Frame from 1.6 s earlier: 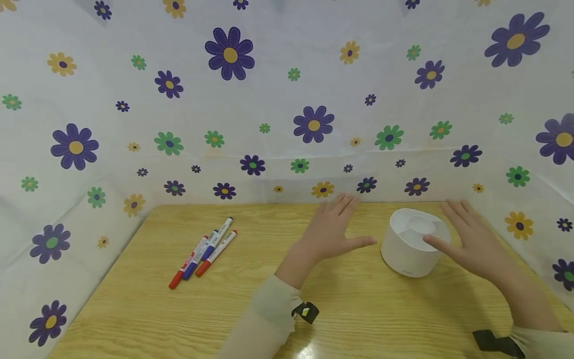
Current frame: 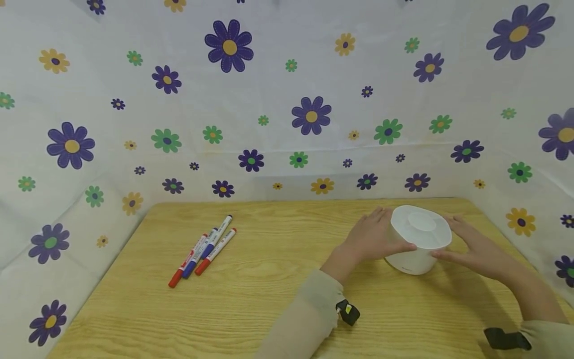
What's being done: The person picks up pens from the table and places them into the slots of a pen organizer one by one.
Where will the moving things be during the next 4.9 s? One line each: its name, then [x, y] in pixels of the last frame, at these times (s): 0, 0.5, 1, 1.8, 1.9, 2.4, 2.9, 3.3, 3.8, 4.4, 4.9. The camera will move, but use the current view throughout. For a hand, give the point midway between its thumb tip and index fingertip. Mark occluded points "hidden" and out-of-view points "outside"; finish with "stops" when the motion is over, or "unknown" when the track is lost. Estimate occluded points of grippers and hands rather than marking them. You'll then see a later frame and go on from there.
white round pen organizer: [419, 239] [414, 241] [404, 242] [383, 242] [379, 243] [361, 242] [343, 242] [330, 244] [316, 244] stops
left hand: [402, 226] [397, 227] [388, 228] [369, 231] [365, 231] [346, 230] [331, 232] [318, 233] [305, 235] [300, 236] [283, 225]
right hand: [432, 233] [428, 235] [418, 236] [398, 237] [394, 237] [375, 235] [358, 236] [344, 235] [331, 236] [326, 236] [332, 229]

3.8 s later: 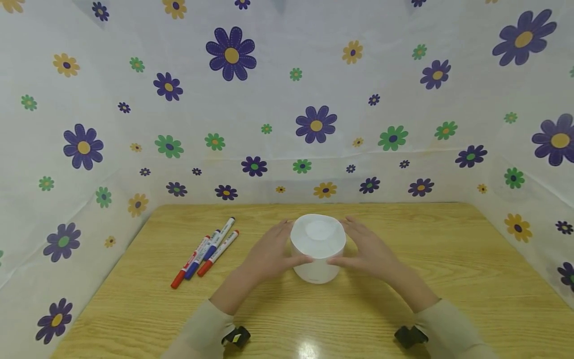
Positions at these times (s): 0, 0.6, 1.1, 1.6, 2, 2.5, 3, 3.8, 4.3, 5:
red-capped white marker: [219, 253] [219, 253] [219, 253] [219, 253] [219, 253] [220, 254] [228, 249] [239, 238] [259, 235] [264, 216]
left hand: [307, 238] [302, 239] [286, 228] [247, 220] [236, 234] [232, 242] [238, 240] [249, 224] [265, 223] [261, 203]

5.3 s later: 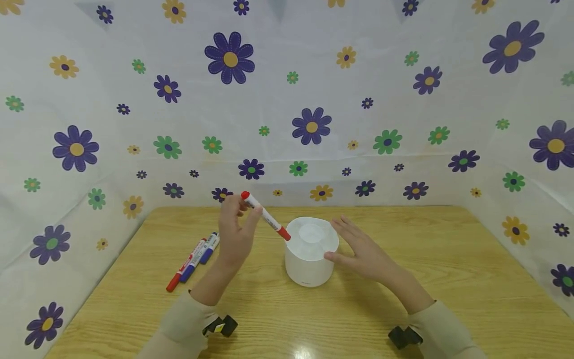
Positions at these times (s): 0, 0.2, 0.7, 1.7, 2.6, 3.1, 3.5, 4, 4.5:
red-capped white marker: [266, 215] [269, 219] [275, 232] [292, 243] stops
blue-capped white marker: [212, 248] [212, 248] [212, 248] [212, 248] [212, 248] [212, 248] [212, 248] [223, 243] [225, 244]
left hand: [260, 205] [264, 210] [271, 230] [278, 238] [239, 218] [239, 216] [234, 215] [229, 222] [234, 223]

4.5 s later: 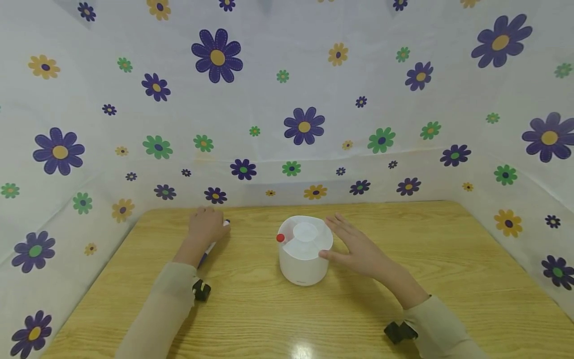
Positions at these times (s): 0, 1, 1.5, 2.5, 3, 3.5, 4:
blue-capped white marker: [213, 243] [236, 251] [247, 251] [275, 235] [282, 247] [290, 255] [293, 257]
left hand: [227, 223] [246, 229] [250, 228] [266, 214] [274, 233] [281, 244] [279, 243]

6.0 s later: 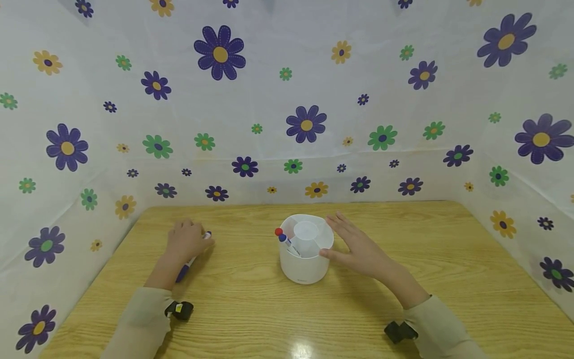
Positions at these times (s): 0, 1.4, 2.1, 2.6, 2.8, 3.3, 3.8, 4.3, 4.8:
blue-capped white marker: [194, 257] [220, 253] [239, 236] [252, 216] [256, 208] [273, 203] [283, 206] [288, 208] [296, 217]
left hand: [212, 237] [231, 235] [242, 220] [252, 201] [254, 195] [265, 192] [275, 196] [282, 203] [283, 203]

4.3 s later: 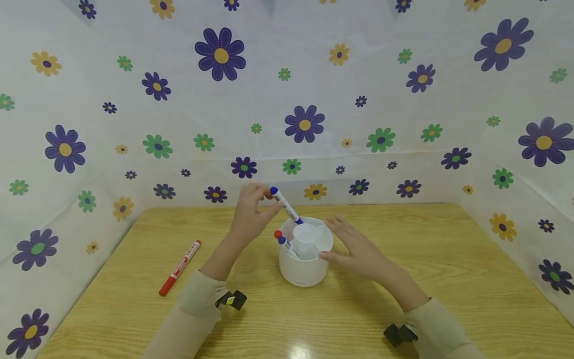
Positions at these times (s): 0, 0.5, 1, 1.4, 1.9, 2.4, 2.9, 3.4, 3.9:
blue-capped white marker: [287, 206] [295, 216] stops
left hand: [282, 201] [282, 202] [273, 209] [259, 220] [234, 229] [211, 236] [199, 243] [197, 249] [205, 245]

